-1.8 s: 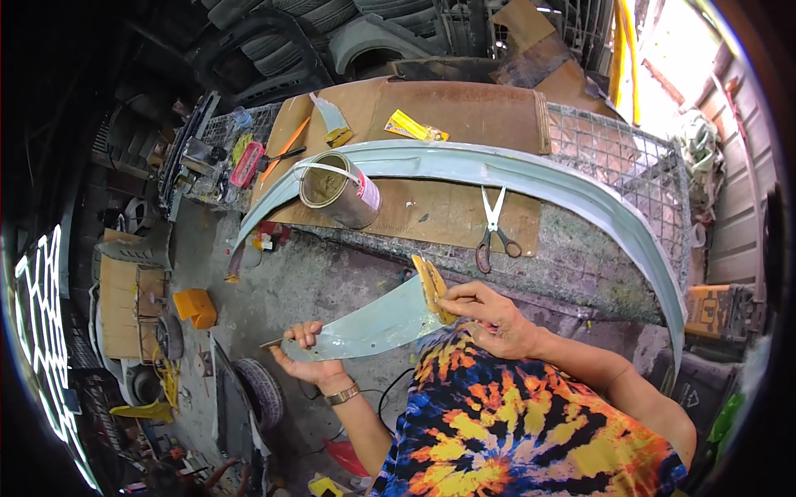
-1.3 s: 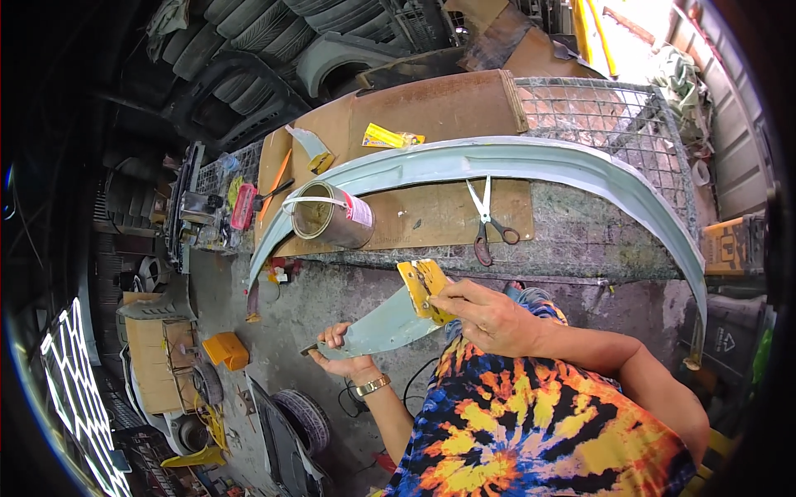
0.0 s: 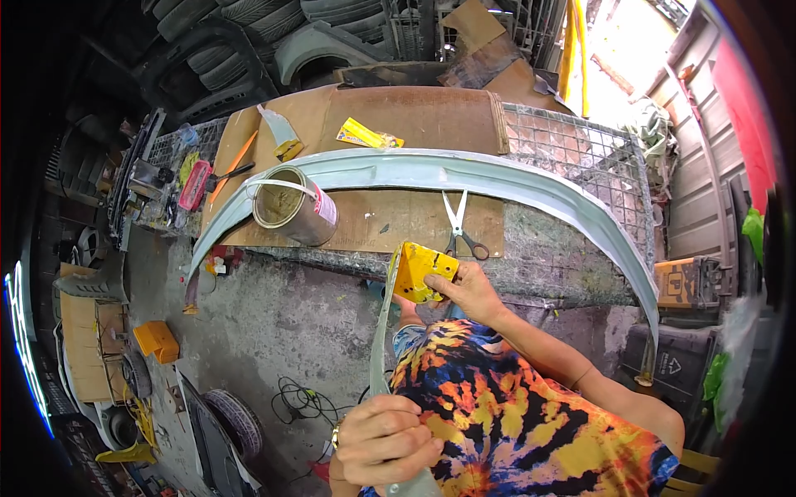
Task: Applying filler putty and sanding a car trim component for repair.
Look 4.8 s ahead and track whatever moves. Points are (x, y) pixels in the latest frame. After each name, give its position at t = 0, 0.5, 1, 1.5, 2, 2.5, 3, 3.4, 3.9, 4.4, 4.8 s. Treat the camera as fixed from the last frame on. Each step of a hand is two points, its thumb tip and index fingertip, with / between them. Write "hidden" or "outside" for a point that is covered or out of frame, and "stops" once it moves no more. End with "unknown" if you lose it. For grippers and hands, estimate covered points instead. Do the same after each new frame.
grey trim piece with square yellow end: (383, 329) (372, 325) (388, 285) (389, 260) (434, 235) (464, 235) (459, 248) (455, 253) (449, 255) stops
scissors with black and red handles: (456, 231) (456, 231) (456, 231) (465, 240) (514, 244) (498, 238) (498, 236) (496, 241) (498, 243) (514, 227) (512, 232)
left hand: (436, 446)/(440, 439) (391, 436)/(392, 405) (341, 314)/(364, 289) (365, 249)/(389, 246) (433, 252)/(430, 233) (464, 278)/(456, 260) (481, 325)/(468, 289) (483, 337)/(472, 296) (479, 334)/(467, 292) (474, 337)/(461, 297) (481, 332)/(462, 298)
right hand: (428, 279)/(424, 279) (447, 283)/(435, 277) (469, 239)/(457, 212) (482, 245)/(469, 221) (510, 249)/(508, 255) (489, 250)/(497, 248) (497, 242)/(505, 241) (486, 250)/(493, 250) (489, 245)/(492, 249) (499, 231)/(503, 230) (489, 233)/(497, 233)

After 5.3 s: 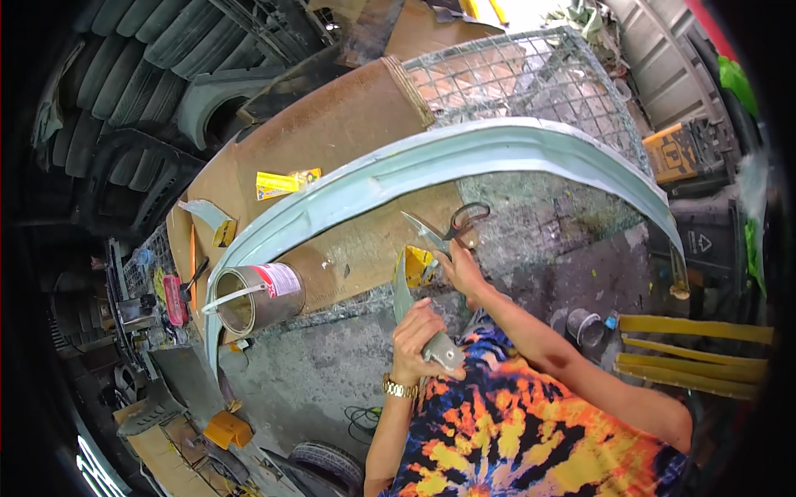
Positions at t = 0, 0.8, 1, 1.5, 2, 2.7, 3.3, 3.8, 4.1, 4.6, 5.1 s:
grey trim piece with square yellow end: (403, 291) (398, 287) (406, 286) (390, 291) (392, 279) (392, 282) (377, 292) (374, 292) (374, 293) (375, 295) (383, 281)
scissors with black and red handles: (445, 240) (473, 206) (454, 236) (448, 214) (469, 224) (428, 245) (444, 196) (446, 235) (432, 212) (447, 235) (427, 246)
left hand: (472, 365)/(441, 328) (465, 367)/(432, 326) (470, 374)/(439, 333) (454, 362)/(421, 324) (441, 347)/(413, 313) (465, 352)/(429, 321) (456, 353)/(418, 326) (450, 350)/(414, 318) (456, 355)/(417, 323) (452, 355)/(416, 323) (458, 355)/(420, 317)
right hand: (437, 243)/(447, 237) (449, 229)/(458, 229) (445, 246)/(456, 244) (433, 228)/(448, 231) (448, 223)/(456, 228) (422, 246)/(427, 240) (419, 206)/(428, 208) (422, 237)/(426, 231) (410, 239)/(421, 230) (426, 237)/(436, 241) (416, 256)/(422, 255)

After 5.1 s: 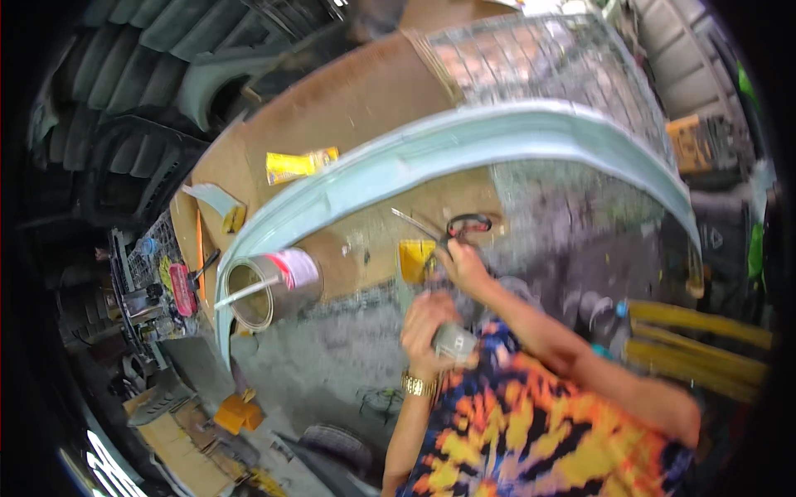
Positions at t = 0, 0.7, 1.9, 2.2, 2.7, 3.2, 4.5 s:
grey trim piece with square yellow end: (408, 281) (401, 287) (391, 288) (393, 287) (397, 287) (395, 288) (421, 275)
scissors with black and red handles: (445, 237) (451, 239) (451, 203) (450, 205) (445, 228) (449, 219) (473, 214)
left hand: (488, 355)/(447, 315) (481, 354)/(442, 319) (478, 359)/(438, 321) (479, 357)/(438, 321) (481, 355)/(440, 320) (483, 356)/(442, 319) (484, 335)/(451, 324)
right hand: (435, 248)/(441, 247) (443, 253)/(452, 250) (440, 217)/(450, 219) (439, 218)/(449, 216) (436, 235)/(448, 237) (445, 225)/(453, 224) (462, 224)/(471, 226)

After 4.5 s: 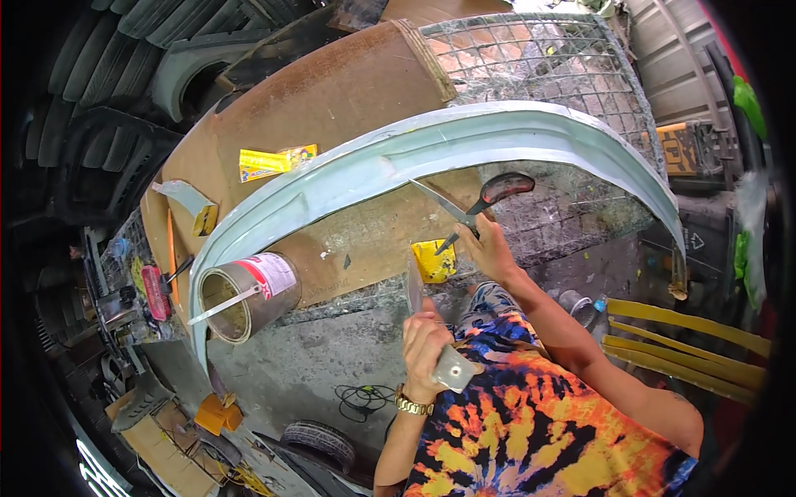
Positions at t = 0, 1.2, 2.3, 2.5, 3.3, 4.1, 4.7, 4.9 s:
grey trim piece with square yellow end: (417, 286) (421, 283) (416, 282) (416, 282) (407, 288) (406, 287) (399, 285) (390, 312)
scissors with black and red handles: (469, 219) (487, 213) (454, 243) (476, 221) (466, 212) (476, 205) (472, 234) (485, 210)
left hand: (482, 351)/(448, 338) (502, 341)/(471, 329) (498, 336)/(463, 323) (499, 337)/(463, 322) (486, 340)/(461, 324) (486, 340)/(465, 325) (452, 336)/(415, 317) (423, 370)/(392, 340)
right hand: (457, 228)/(465, 231) (467, 221)/(478, 230) (449, 246)/(456, 241) (455, 237)/(465, 238) (451, 227)/(458, 228) (456, 223)/(463, 228) (473, 249)/(475, 232) (483, 224)/(486, 199)

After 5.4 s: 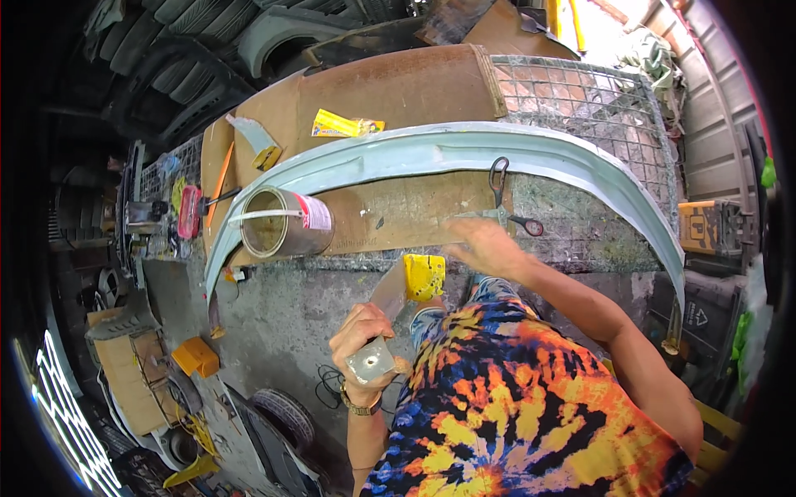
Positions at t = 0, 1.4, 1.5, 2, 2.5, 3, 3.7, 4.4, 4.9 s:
grey trim piece with square yellow end: (393, 294) (240, 276) (244, 271) (242, 283) (262, 275) (263, 277) (265, 298) (366, 213) (356, 213)
crumpled stained rag: hidden (299, 221) (316, 221) (227, 205) (336, 203) (335, 217) (384, 228) (409, 223) (405, 225)
left hand: (414, 363)/(387, 329) (239, 289)/(244, 288) (251, 280)/(246, 277) (269, 274)/(260, 256) (293, 258)/(279, 248) (298, 256)/(281, 244) (261, 318)/(270, 311) (354, 199)/(376, 201) (331, 192)/(359, 196)
right hand: (449, 254)/(447, 222) (304, 235)/(307, 229) (321, 227)/(325, 223) (227, 190)/(229, 182) (325, 224)/(326, 217) (332, 220)/(343, 217) (380, 210)/(375, 215) (412, 226)/(407, 220) (406, 234)/(405, 229)

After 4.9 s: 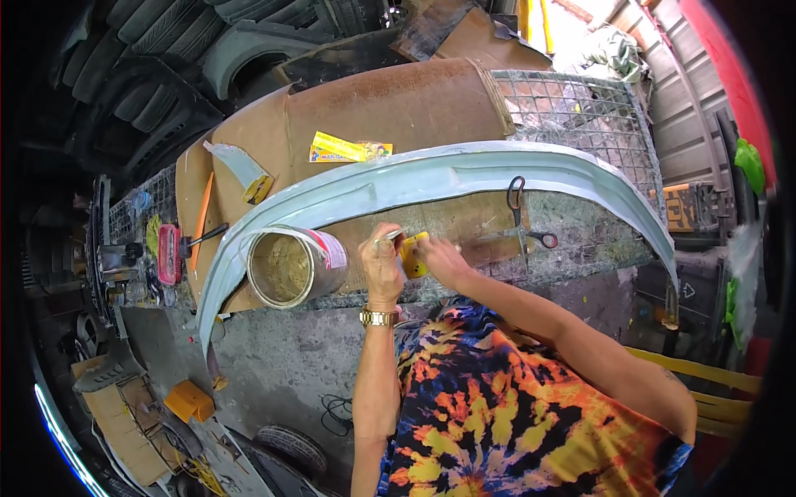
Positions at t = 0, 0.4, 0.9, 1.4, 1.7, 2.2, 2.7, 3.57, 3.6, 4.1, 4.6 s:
grey trim piece with square yellow end: (408, 255) (404, 256) (405, 258) (397, 258) (390, 263) (375, 287) (379, 309) (370, 322) (370, 322) (375, 313) (380, 309)
crumpled stained rag: (423, 252) (425, 254) (420, 234) (436, 250) (409, 270) (416, 275) (389, 271) (383, 293) (381, 296) (385, 315) (381, 306)
left hand: (386, 237)/(401, 234) (378, 243)/(396, 236) (376, 242)/(396, 236) (364, 250)/(388, 238) (357, 260)/(381, 245) (330, 334)/(342, 307) (356, 345)/(353, 334) (352, 359)/(332, 342) (352, 358)/(332, 342) (351, 358)/(327, 338) (350, 350)/(323, 334)
right hand: (426, 261)/(422, 256) (430, 264)/(419, 256) (426, 244)/(420, 243) (423, 280)/(420, 277) (416, 269)/(414, 265) (424, 285)/(419, 283) (397, 289)/(391, 279) (384, 320)/(374, 312) (385, 314)/(376, 305) (393, 329)/(385, 318) (391, 322)/(383, 309)

